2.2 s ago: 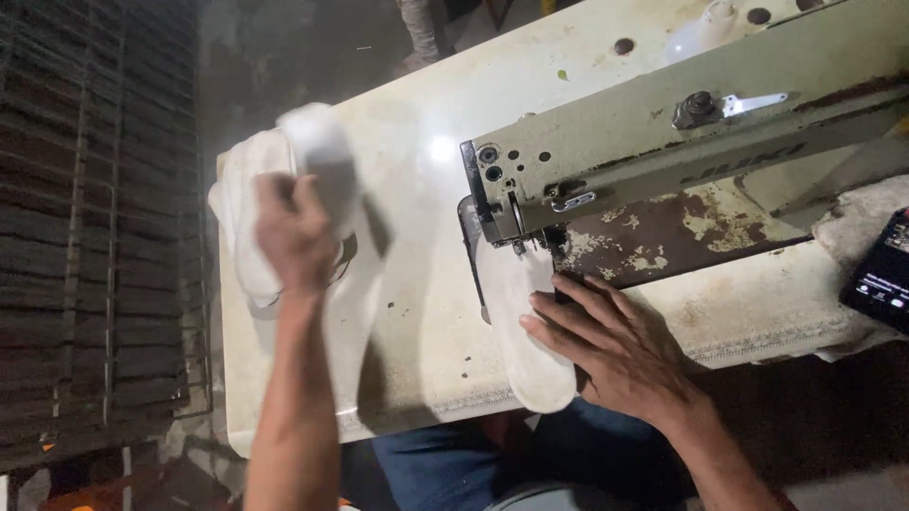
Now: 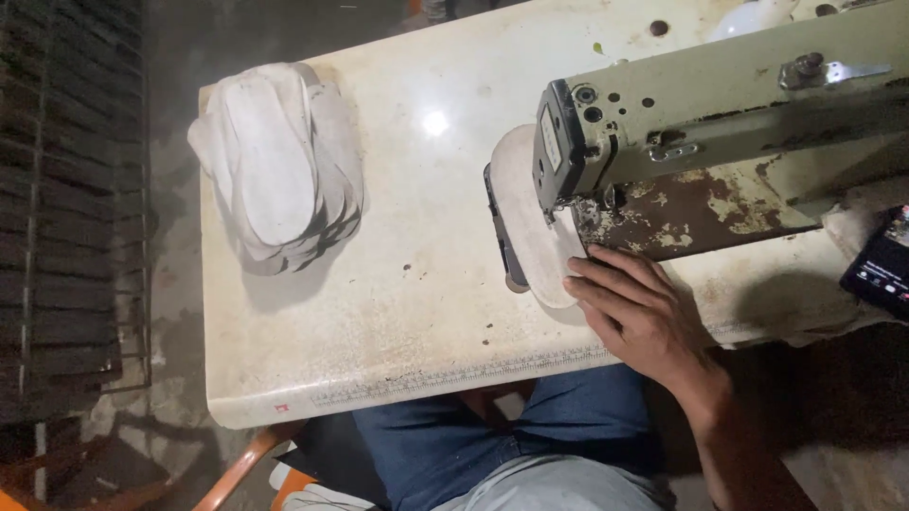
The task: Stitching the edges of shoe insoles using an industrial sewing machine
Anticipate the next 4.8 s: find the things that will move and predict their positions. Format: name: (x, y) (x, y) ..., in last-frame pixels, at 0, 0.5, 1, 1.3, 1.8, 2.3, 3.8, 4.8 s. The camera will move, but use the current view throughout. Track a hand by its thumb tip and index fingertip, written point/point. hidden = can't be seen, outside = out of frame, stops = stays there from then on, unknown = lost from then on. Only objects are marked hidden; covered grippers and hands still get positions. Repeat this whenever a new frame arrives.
white shoe insole: (531, 220) (528, 214) (523, 208) (523, 204) (527, 199) (527, 187) (505, 121) (416, 157)
white shoe insole: hidden hidden (433, 371) (509, 379) (552, 372) (565, 353) (564, 308) (548, 285)
right hand: (579, 299)/(559, 284) (575, 294)/(561, 283) (579, 291)/(567, 264) (572, 280)/(581, 251) (577, 278)/(576, 246) (605, 286)/(576, 256) (604, 292)/(565, 264) (571, 318)/(554, 300)

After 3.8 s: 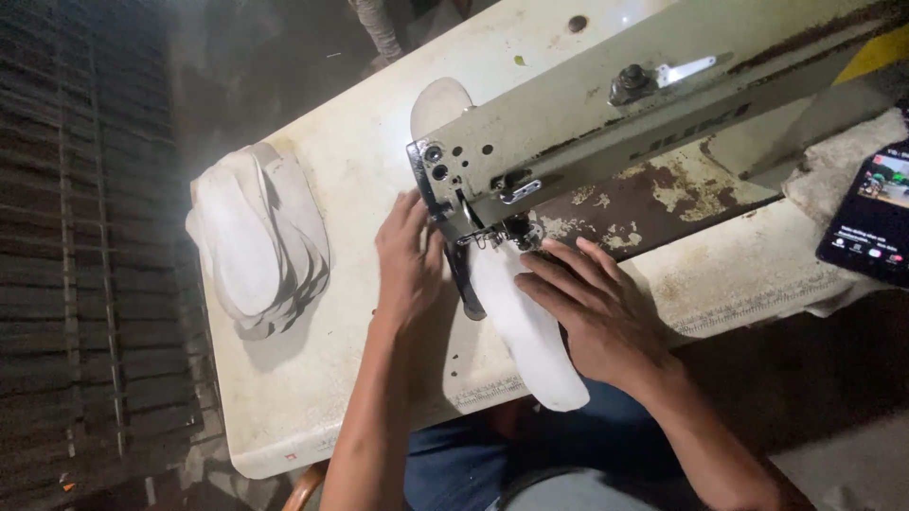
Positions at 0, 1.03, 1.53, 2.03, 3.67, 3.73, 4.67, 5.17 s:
white shoe insole: (445, 149) (375, 200) (198, 177) (226, 246) stops
white shoe insole: (525, 324) (499, 303) (490, 294) (452, 293) (455, 276) (454, 276) (456, 264) (447, 257)
left hand: (434, 235)/(430, 194) (380, 236)/(358, 221) (204, 252)/(206, 234) (179, 473)/(144, 489) unknown
right hand: (565, 300)/(518, 281) (536, 332)/(511, 319) (546, 328)/(511, 318) (544, 326)/(523, 321) (538, 313)/(530, 307) (536, 312)/(531, 306) (539, 301)/(534, 296) (539, 300)/(534, 295)

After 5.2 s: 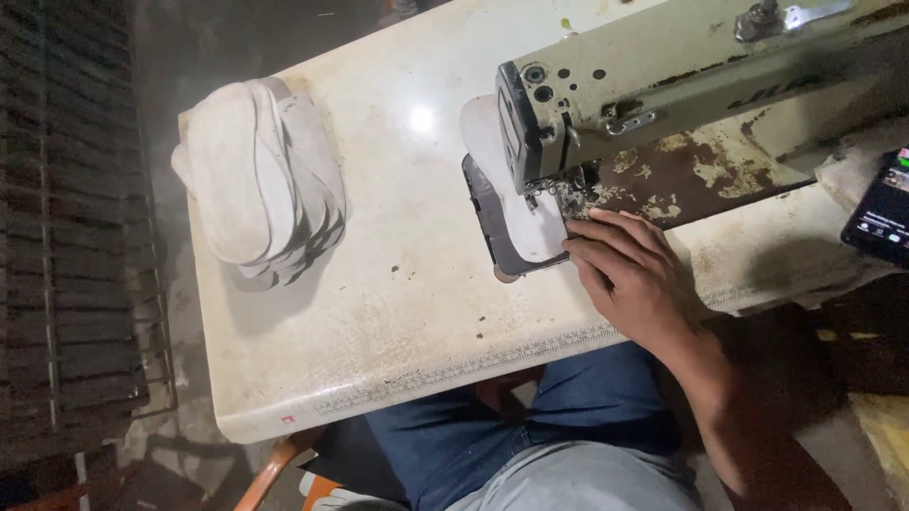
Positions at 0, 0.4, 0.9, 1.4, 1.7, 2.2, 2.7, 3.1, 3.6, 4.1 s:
white shoe insole: (511, 185) (517, 177) (540, 175) (541, 109) (541, 109) (541, 109) (541, 109) (541, 109) (493, 100) (423, 121)
white shoe insole: hidden hidden (534, 356) (555, 344) (564, 345) (566, 333) (564, 322) (564, 309) (563, 299) (554, 282)
right hand: (571, 255)/(565, 250) (563, 257)/(566, 241) (566, 261)/(564, 238) (593, 265)/(554, 246) (594, 255)/(558, 244) (595, 251)/(564, 239) (594, 250)/(565, 237) (593, 263)/(558, 253) (590, 261)/(556, 251) (583, 270)/(549, 257)

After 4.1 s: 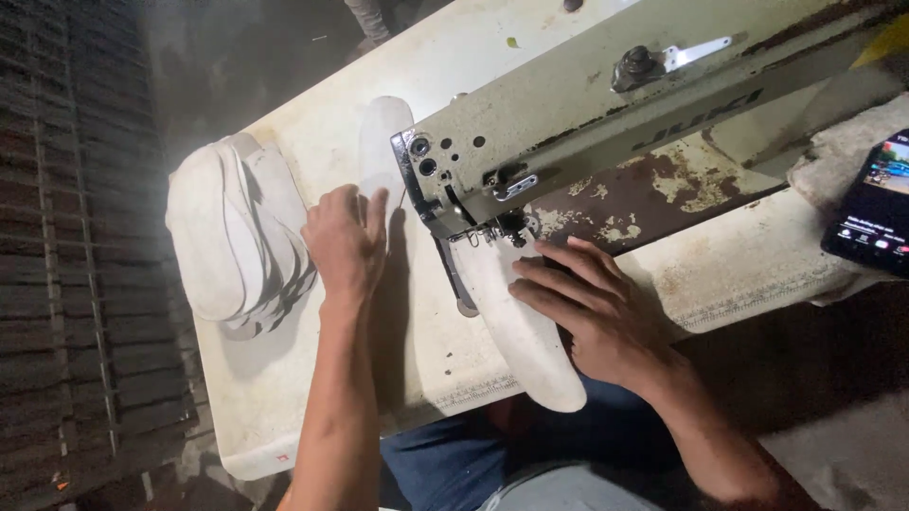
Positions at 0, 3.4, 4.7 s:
white shoe insole: (379, 163) (211, 237) (211, 237)
white shoe insole: (520, 315) (426, 289) (428, 273)
white shoe insole: hidden (295, 414) (377, 372)
left hand: (382, 195)/(365, 201) (284, 448)/(266, 439) (387, 372)/(352, 376)
right hand: (550, 300)/(512, 291) (540, 306)/(522, 281) (552, 293)/(523, 275)

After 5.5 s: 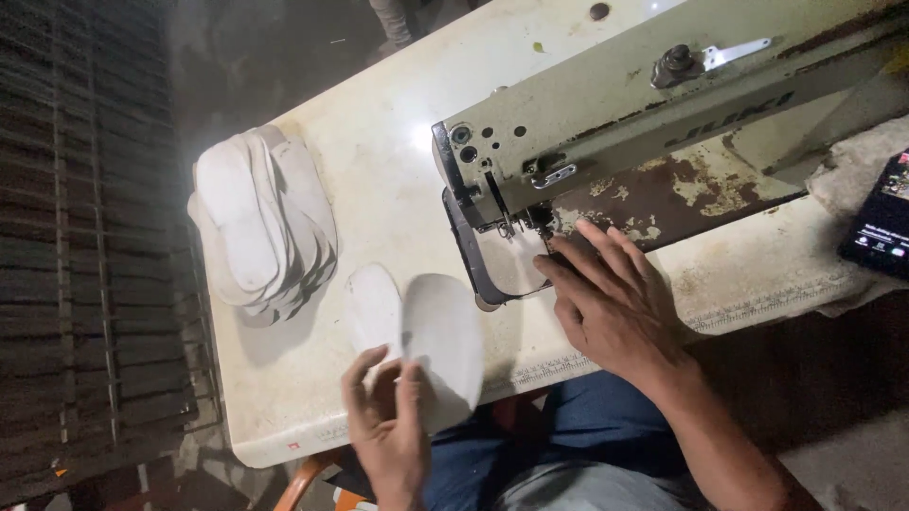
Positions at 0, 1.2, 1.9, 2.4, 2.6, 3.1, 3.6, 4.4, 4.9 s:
white shoe insole: (497, 227) (491, 154) (491, 154) (491, 154) (491, 154) (462, 125) (397, 137) (232, 183) (238, 204)
white shoe insole: (442, 351) (530, 375) (542, 359) (545, 339) (547, 332) (541, 311) (534, 306) (530, 297) (528, 289)
white shoe insole: (375, 315) (409, 355) (409, 355) (409, 355) (409, 355) (409, 355) (409, 355) (409, 355) (420, 360)
left hand: (413, 372)/(392, 357) (503, 376)/(493, 331) (517, 363)/(504, 316) (525, 346)/(507, 300) (525, 342)/(507, 295) (446, 232)/(445, 203) (399, 183)/(380, 187) (227, 235)/(170, 218) (421, 367)/(396, 331)
right hand: (565, 289)/(539, 260) (565, 290)/(539, 265) (588, 283)/(543, 263) (575, 288)/(542, 265) (575, 295)/(537, 279) (567, 298)/(537, 286) (559, 307)/(531, 293) (561, 310)/(534, 296) (585, 313)/(542, 287)

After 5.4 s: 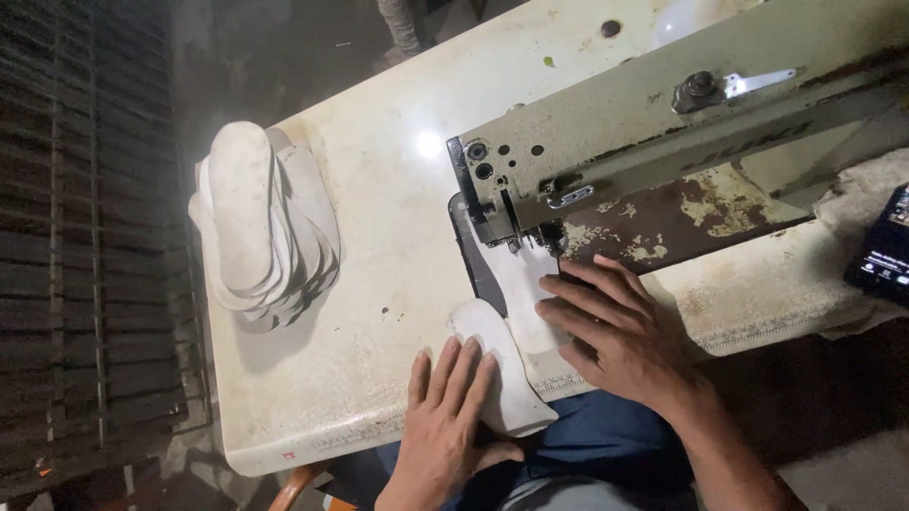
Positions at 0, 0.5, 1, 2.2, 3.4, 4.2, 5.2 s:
white shoe insole: (521, 277) (520, 270) (521, 262) (517, 246) (508, 232) (491, 188) (459, 153)
white shoe insole: (496, 368) (522, 402) (542, 400) (549, 367) (547, 354) (551, 341) (545, 319)
left hand: (524, 450)/(489, 354) (492, 401)/(519, 359) (515, 395)/(543, 353) (521, 376)/(534, 324) (527, 361)/(528, 306) (499, 355)/(524, 296) (447, 219)/(459, 177)
right hand: (561, 330)/(542, 307) (559, 321)/(539, 307) (561, 312)/(542, 297) (567, 307)/(547, 281) (597, 314)/(546, 272) (570, 311)/(542, 286) (548, 333)/(533, 306)

